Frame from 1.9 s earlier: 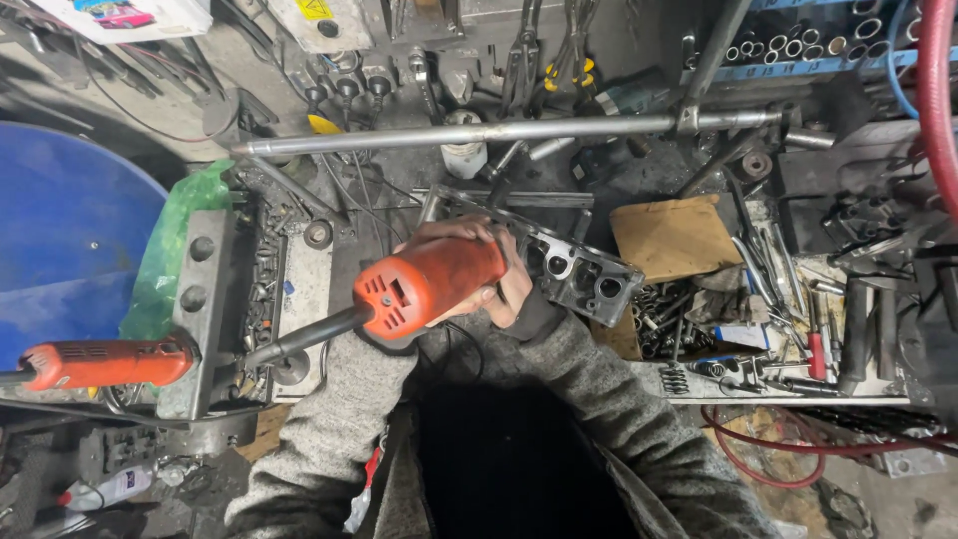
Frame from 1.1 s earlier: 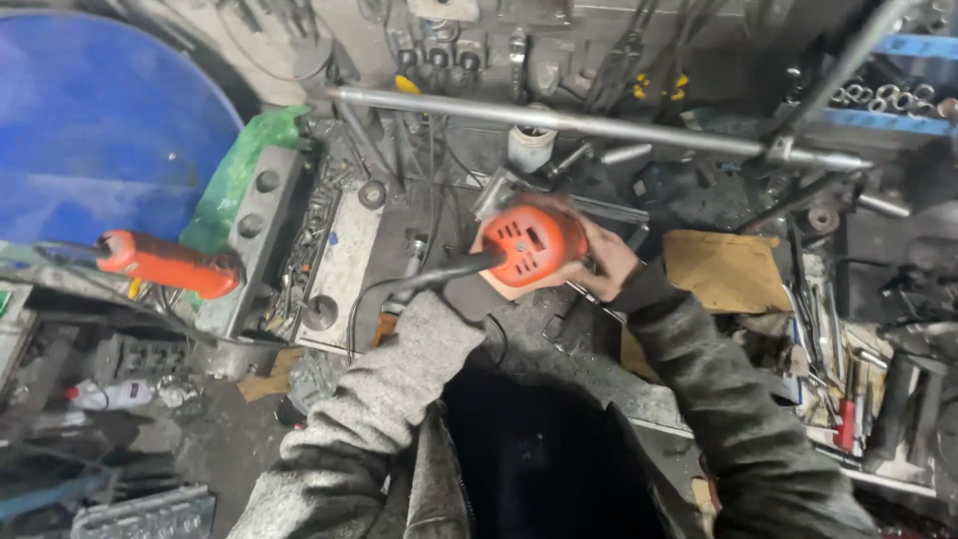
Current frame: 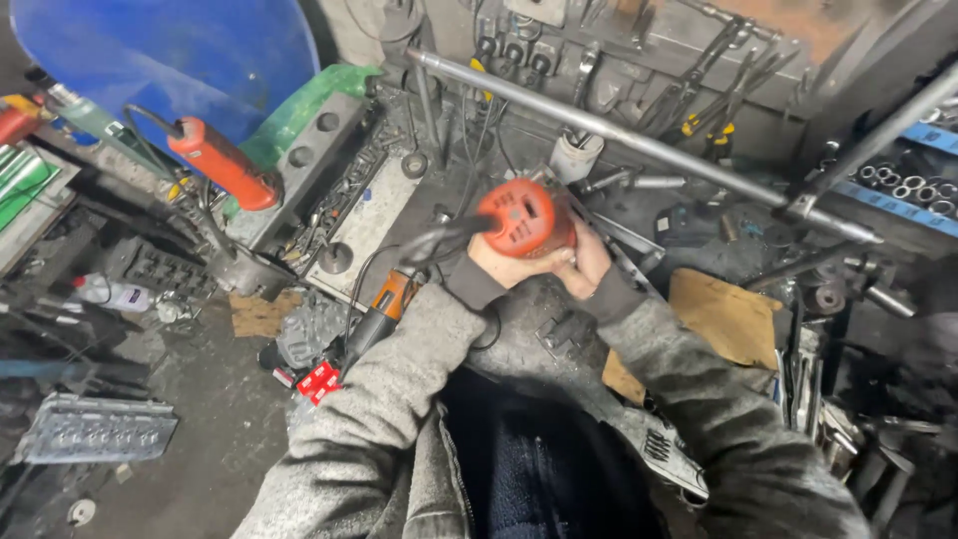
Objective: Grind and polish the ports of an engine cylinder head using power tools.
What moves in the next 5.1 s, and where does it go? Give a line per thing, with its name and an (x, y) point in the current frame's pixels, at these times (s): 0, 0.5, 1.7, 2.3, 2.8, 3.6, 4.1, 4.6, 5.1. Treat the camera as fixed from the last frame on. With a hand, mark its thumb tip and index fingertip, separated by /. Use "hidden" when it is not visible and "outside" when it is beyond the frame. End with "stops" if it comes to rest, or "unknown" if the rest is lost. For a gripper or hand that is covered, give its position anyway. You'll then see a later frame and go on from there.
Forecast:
red die grinder: (527, 219) (494, 390) (563, 319) (523, 310) (540, 298) (600, 394) (576, 349) (598, 368) (638, 363)
left hand: (562, 270)/(550, 209) (551, 346)/(547, 296) (589, 335)/(566, 283) (560, 343)/(538, 277) (591, 328)/(595, 272) (672, 409)/(677, 358) (639, 373)/(652, 321) (683, 404)/(704, 349) (695, 376)/(706, 327)
right hand: (541, 264)/(539, 211) (505, 377)/(529, 294) (555, 343)/(569, 277) (509, 339)/(520, 273) (550, 317)/(574, 256) (582, 379)/(633, 320) (579, 361)/(626, 313) (584, 377)/(632, 322) (611, 380)/(653, 319)

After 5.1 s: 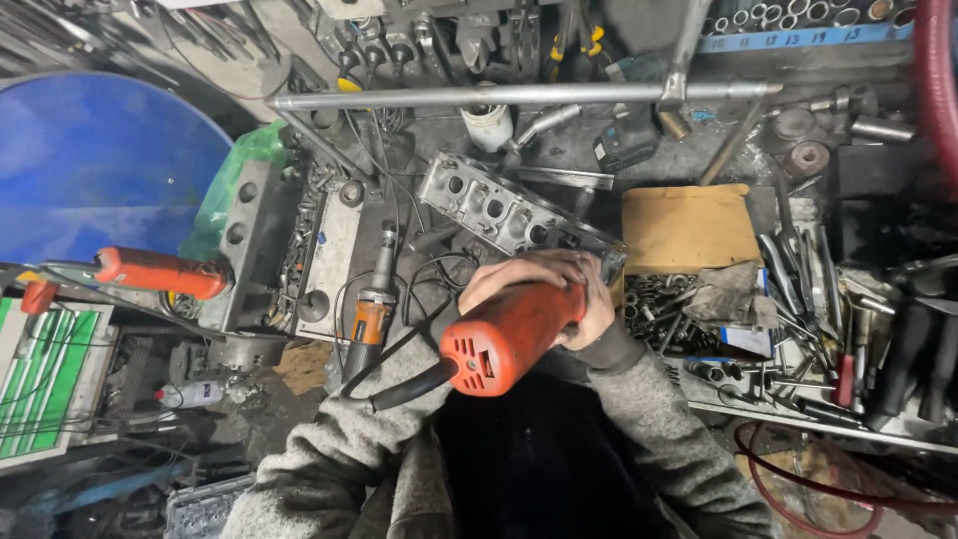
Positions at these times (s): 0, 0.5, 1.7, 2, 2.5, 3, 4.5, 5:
red die grinder: (519, 328) (484, 373) (489, 356) (478, 346) (362, 420) (256, 338) (280, 250) (294, 243)
left hand: (543, 331)/(534, 280) (452, 296)/(449, 267) (542, 338)/(541, 298) (526, 347)/(527, 304) (437, 325)/(428, 281) (288, 273)/(269, 237) (278, 255)/(262, 195) (323, 257)/(314, 205)
right hand: (530, 343)/(545, 270) (508, 352)/(511, 285) (511, 342)/(522, 276) (499, 353)/(519, 272) (411, 406)/(416, 308) (334, 332)/(327, 245) (342, 254)/(333, 195) (349, 246)/(350, 196)

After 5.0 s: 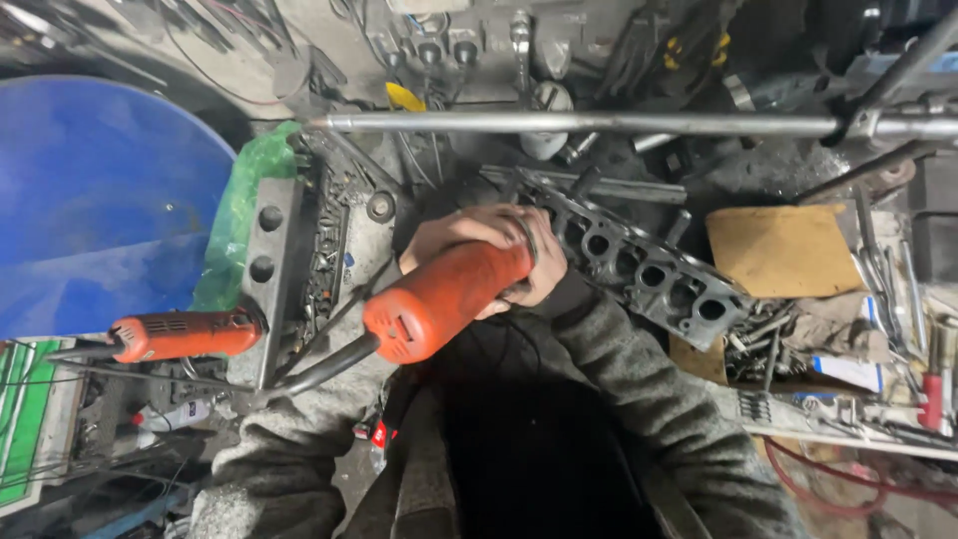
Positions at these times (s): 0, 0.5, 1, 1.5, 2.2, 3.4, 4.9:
red die grinder: (457, 292) (472, 299) (482, 277) (469, 304) (514, 337) (642, 373) (737, 395)
left hand: (532, 323)/(531, 266) (526, 311)/(520, 251) (543, 293)/(535, 230) (538, 294)/(540, 241) (573, 343)/(560, 269) (672, 380)/(666, 320) (801, 434)/(810, 374)
right hand: (484, 282)/(494, 229) (490, 284)/(497, 227) (490, 280)/(502, 220) (488, 304)/(495, 223) (529, 329)/(545, 243) (605, 347)/(634, 290) (680, 367)/(717, 312)

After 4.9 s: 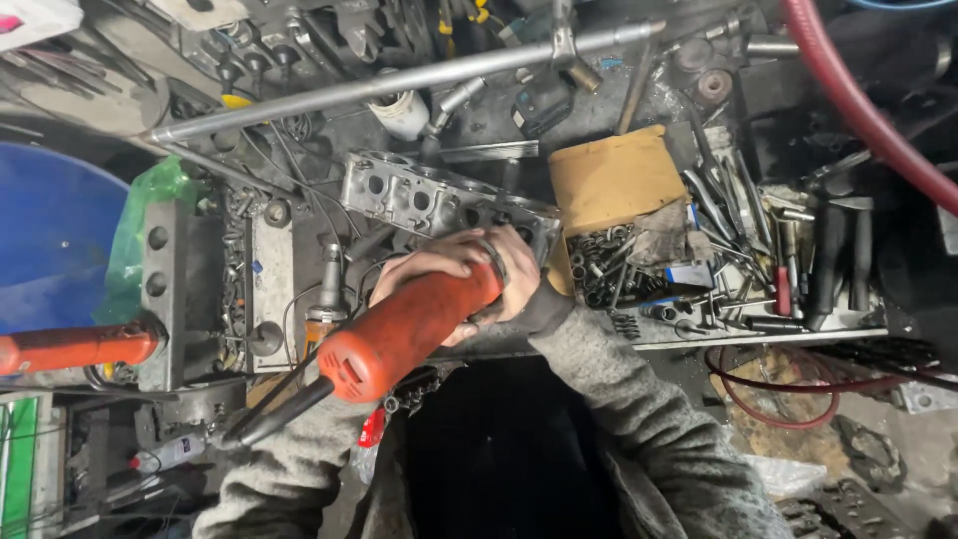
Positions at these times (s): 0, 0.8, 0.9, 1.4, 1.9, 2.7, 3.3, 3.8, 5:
red die grinder: (427, 317) (215, 502) (203, 500) (222, 385) (271, 347) hidden hidden (281, 373) (281, 373)
black and orange die grinder: (325, 322) (325, 322) (325, 322) (257, 381) (319, 358) stops
aluminium engine cylinder head: (452, 208) (452, 208) (452, 208) (452, 208) (452, 208) (466, 226) (462, 249) (462, 254) (466, 229)
left hand: (475, 341)/(463, 283) (301, 499)/(302, 466) (267, 514)/(253, 489) (239, 408)/(195, 388) (282, 374)/(245, 353) (338, 180)/(330, 174) (355, 223)/(350, 197) (360, 189)/(329, 200) (345, 208)/(340, 193)
right hand: (460, 312)/(471, 253) (241, 494)/(232, 429) (221, 490)/(215, 431) (220, 442)/(185, 417) (389, 371)/(391, 345) (614, 237)/(591, 248) (571, 266)/(564, 256) (565, 251)/(544, 253) (569, 202)/(558, 207)

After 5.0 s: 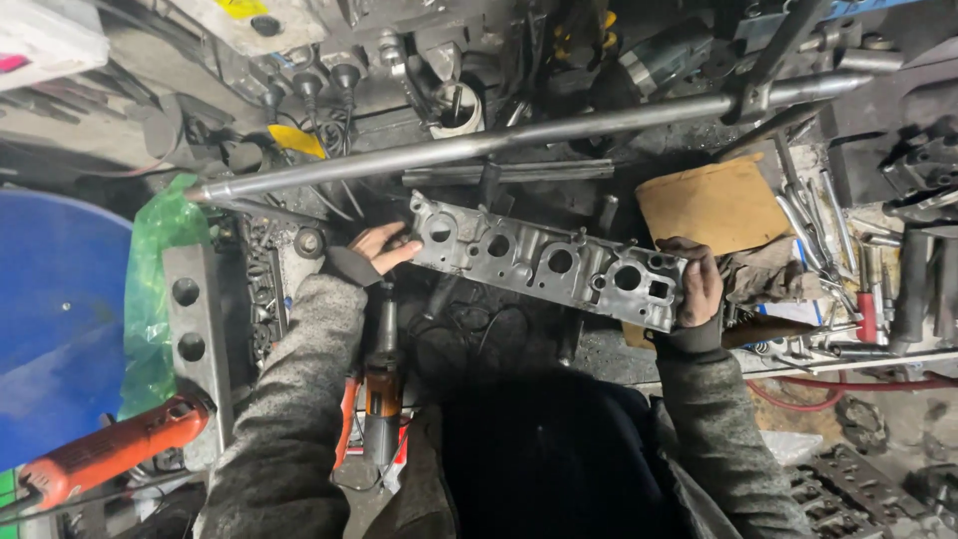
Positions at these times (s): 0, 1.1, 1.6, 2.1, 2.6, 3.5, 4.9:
black and orange die grinder: (383, 388) (383, 388) (383, 388) (383, 388) (383, 388) hidden (341, 490)
aluminium engine cylinder head: (545, 265) (529, 324) (530, 344) (523, 315) (529, 306) (536, 299) (504, 391)
left hand: (415, 249)/(398, 225) (406, 303)/(396, 269) (404, 325)/(394, 282) (401, 335)/(393, 277) (418, 327)/(406, 264) (429, 329)/(410, 266) (354, 531)/(292, 491)
right hand: (702, 265)/(673, 259) (681, 328)/(657, 294) (690, 359)/(665, 312) (677, 340)/(656, 308) (695, 295)/(658, 279) (684, 264)/(662, 244) outside/(300, 538)

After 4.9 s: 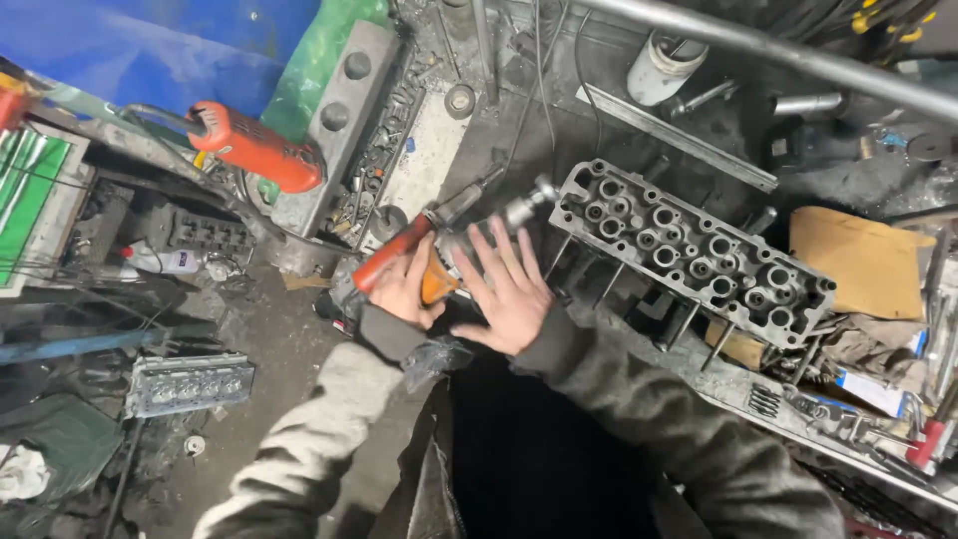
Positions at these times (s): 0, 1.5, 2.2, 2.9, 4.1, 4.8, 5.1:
black and orange die grinder: (440, 275) outside outside (932, 251) (666, 99) (891, 231) outside
left hand: (448, 308)/(429, 233) outside outside (886, 330)/(948, 204) (638, 187)/(624, 49) (840, 312)/(903, 168) (924, 353)/outside
right hand: (459, 329)/(463, 251) outside outside (903, 287)/(872, 214) (680, 151)/(652, 113) (861, 291)/(837, 202) (951, 342)/(930, 247)

